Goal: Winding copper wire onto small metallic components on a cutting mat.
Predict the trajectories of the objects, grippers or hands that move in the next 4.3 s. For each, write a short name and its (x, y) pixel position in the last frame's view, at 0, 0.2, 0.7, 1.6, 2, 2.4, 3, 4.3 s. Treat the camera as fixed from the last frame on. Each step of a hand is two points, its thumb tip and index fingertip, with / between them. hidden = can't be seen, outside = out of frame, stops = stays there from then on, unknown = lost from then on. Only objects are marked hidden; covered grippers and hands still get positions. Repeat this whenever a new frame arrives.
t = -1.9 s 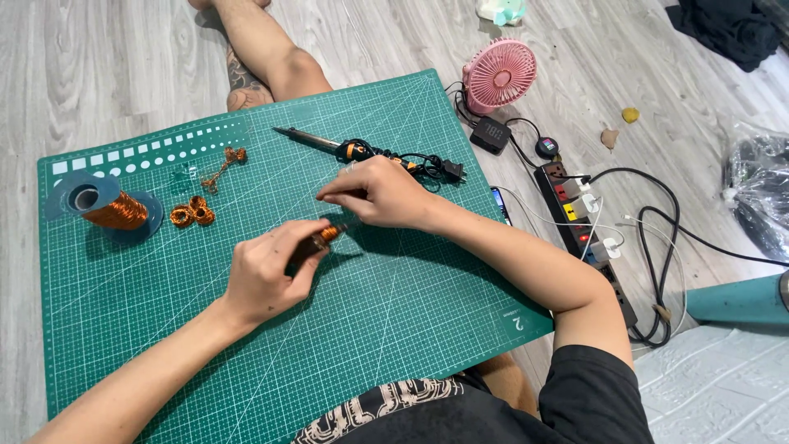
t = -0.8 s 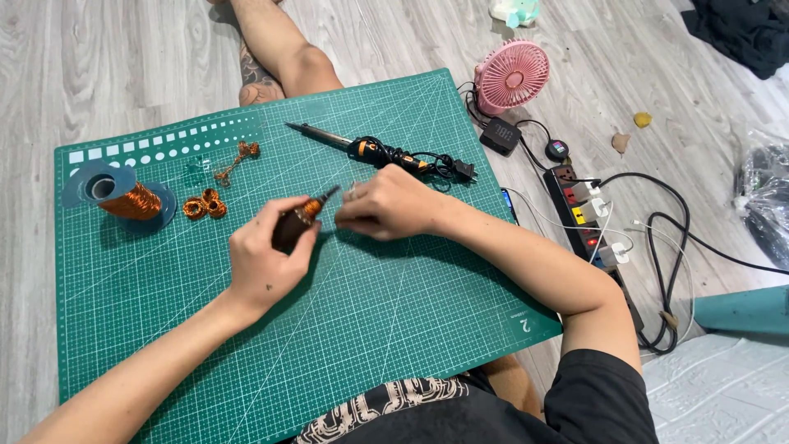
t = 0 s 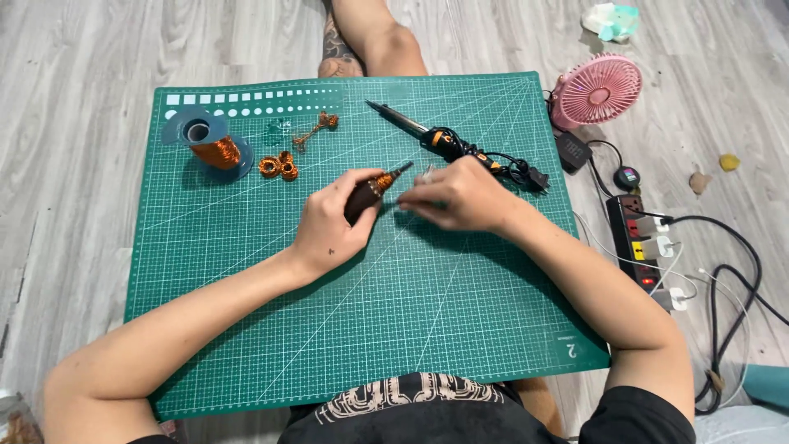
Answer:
brown-handled screwdriver wrapped with copper wire: (374, 190) (378, 209) (381, 202) (437, 204) (388, 218) (378, 212) (377, 203) (383, 207)
left hand: (378, 205)/(382, 173) (382, 215)/(396, 186) (385, 213)/(394, 182) (368, 202)/(372, 174) (385, 227)/(403, 192) (380, 218)/(394, 189) (377, 213)/(389, 184) (385, 218)/(396, 185)
right hand: (411, 207)/(405, 199) (414, 208)/(400, 199) (415, 193)/(411, 184) (402, 225)/(397, 221) (422, 170)/(415, 167) (415, 216)/(401, 204) (413, 214)/(397, 198) (422, 216)/(404, 204)

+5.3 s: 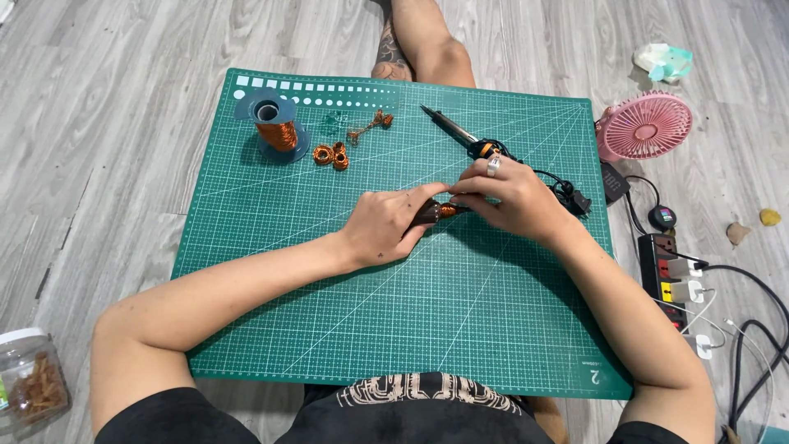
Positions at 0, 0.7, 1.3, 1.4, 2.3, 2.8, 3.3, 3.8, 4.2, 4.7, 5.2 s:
brown-handled screwdriver wrapped with copper wire: (435, 212) (432, 204) (423, 186) (422, 186) (401, 163) (407, 167) (426, 199) (436, 220) (415, 181) (435, 226) (431, 215)
left hand: (433, 225)/(444, 184) (439, 224)/(451, 193) (429, 201)/(442, 177) (429, 202)/(442, 179) (412, 177)/(414, 154) (420, 184)/(414, 157) (434, 213)/(441, 185) (439, 235)/(452, 206) (425, 197)/(424, 169) (432, 239)/(446, 208) (429, 229)/(442, 200)
right hand: (460, 202)/(456, 189) (466, 195)/(455, 177) (457, 196)/(456, 172) (460, 195)/(456, 171) (461, 204)/(448, 173) (459, 201)/(445, 200) (460, 207)/(450, 201) (464, 196)/(454, 186) (457, 220)/(448, 214) (459, 184)/(454, 175) (460, 203)/(452, 198)

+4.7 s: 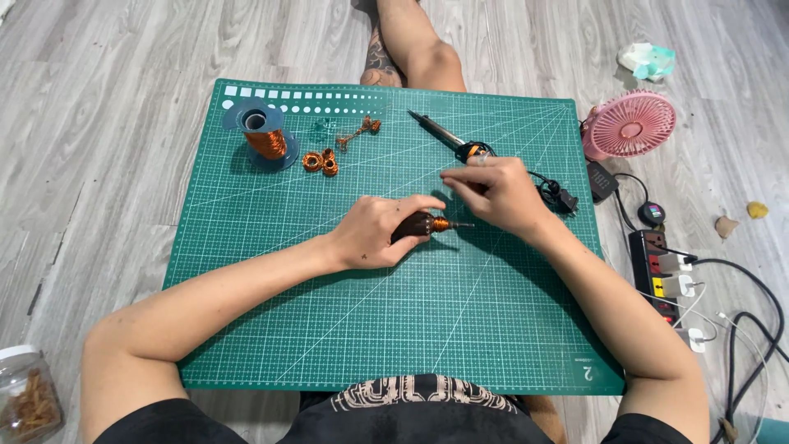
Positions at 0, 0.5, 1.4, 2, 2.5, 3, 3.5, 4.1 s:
brown-handled screwdriver wrapped with copper wire: (428, 224) (424, 213) (409, 191) (415, 199) (428, 218) (405, 179) (425, 211) (416, 193)
left hand: (426, 237)/(439, 206) (423, 228)/(434, 199) (418, 206)/(421, 175) (425, 214)/(428, 183) (426, 229)/(434, 204) (419, 194)/(415, 162) (421, 226)/(439, 198) (429, 212)/(433, 180)
right hand: (451, 182)/(445, 173) (453, 201)/(443, 196) (444, 218)/(440, 209) (452, 197)/(444, 186) (458, 198)/(448, 192) (448, 198)/(438, 173) (464, 195)/(446, 188) (473, 184)/(458, 177)

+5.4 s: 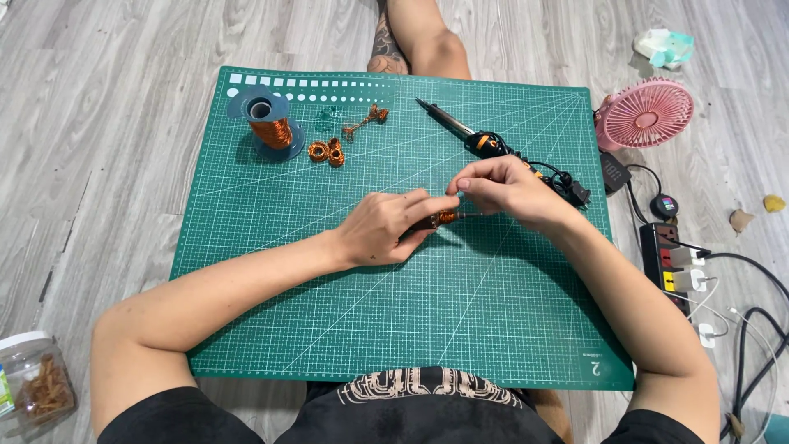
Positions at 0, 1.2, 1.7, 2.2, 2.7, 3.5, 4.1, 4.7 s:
brown-handled screwdriver wrapped with copper wire: (435, 220) (436, 215) (420, 192) (429, 204) (434, 217) (432, 211) (428, 211) (417, 193)
small copper wire coil: hidden hidden hidden (492, 181) hidden hidden (467, 183) (460, 181)
left hand: (432, 233)/(455, 200) (435, 227)/(453, 199) (424, 204)/(436, 174) (435, 218)/(449, 184) (428, 230)/(451, 197) (423, 220)/(440, 190) (435, 226)/(451, 194) (428, 211)/(438, 176)
right hand: (460, 185)/(452, 196) (463, 180)/(456, 171) (455, 202)/(451, 194) (462, 186)/(457, 175) (463, 185)/(454, 179) (458, 199)/(456, 191) (457, 196)/(453, 179) (451, 192)/(451, 166)

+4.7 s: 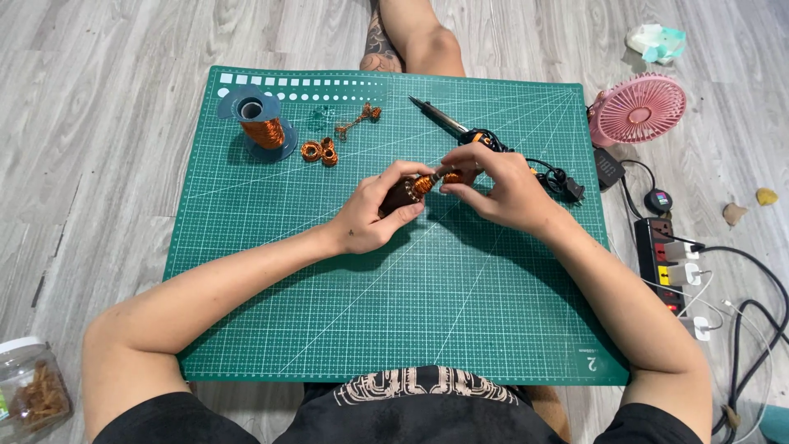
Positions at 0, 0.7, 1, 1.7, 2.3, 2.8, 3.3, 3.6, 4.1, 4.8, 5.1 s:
brown-handled screwdriver wrapped with copper wire: (411, 190) (410, 187) (405, 171) (401, 167) (402, 166) (399, 164) (392, 156) (400, 169) (398, 168) (425, 217) (419, 202)
small copper wire coil: (454, 178) (458, 166) (455, 164) (453, 173) (454, 168) (450, 178) (448, 200) (473, 190) hidden hidden hidden
left hand: (422, 208)/(432, 173) (419, 205)/(433, 171) (408, 183)/(421, 153) (405, 180)/(418, 147) (408, 180)/(416, 150) (411, 179)/(414, 148) (402, 171)/(404, 139) (413, 186)/(414, 155) (408, 181)/(407, 148) (425, 227)/(443, 206) (424, 215)/(443, 186)
right hand: (445, 189)/(445, 162) (453, 170)/(452, 160) (454, 169)/(449, 157) (449, 183)/(445, 168) (447, 175)/(455, 159) (445, 190)/(442, 173) (450, 210)/(435, 187) (481, 198)/(454, 193) (446, 195)/(434, 192) (450, 180)/(445, 176) (452, 187)/(447, 177)

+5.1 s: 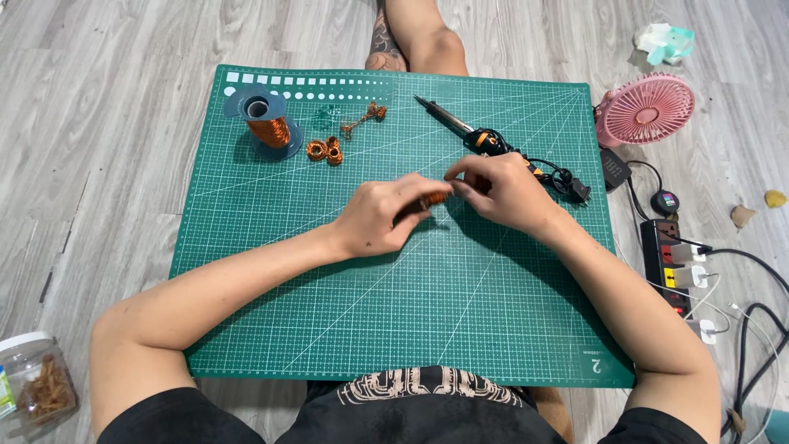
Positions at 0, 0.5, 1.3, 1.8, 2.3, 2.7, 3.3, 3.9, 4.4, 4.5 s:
brown-handled screwdriver wrapped with copper wire: (423, 202) (429, 209) (427, 204) (427, 212) (426, 212) (408, 180) (424, 206) (419, 200) (423, 196) (428, 205)
small copper wire coil: hidden hidden (473, 185) (461, 178) (464, 172) (459, 182) (470, 181) (458, 179) (454, 197) (468, 171)
left hand: (429, 215)/(448, 187) (427, 217)/(443, 196) (422, 212)/(439, 189) (429, 223)/(447, 201) (427, 224)/(445, 202) (417, 196)/(425, 162) (421, 214)/(437, 193) (427, 211)/(438, 182) (417, 206)/(437, 181) (418, 212)/(436, 188)
right hand: (456, 187)/(452, 177) (458, 185)/(455, 177) (455, 190)/(452, 178) (451, 184)/(454, 178) (465, 181)/(456, 165) (465, 192)/(447, 179) (459, 193)/(456, 180) (454, 186)/(443, 165) (449, 213)/(446, 196) (457, 190)/(456, 173)

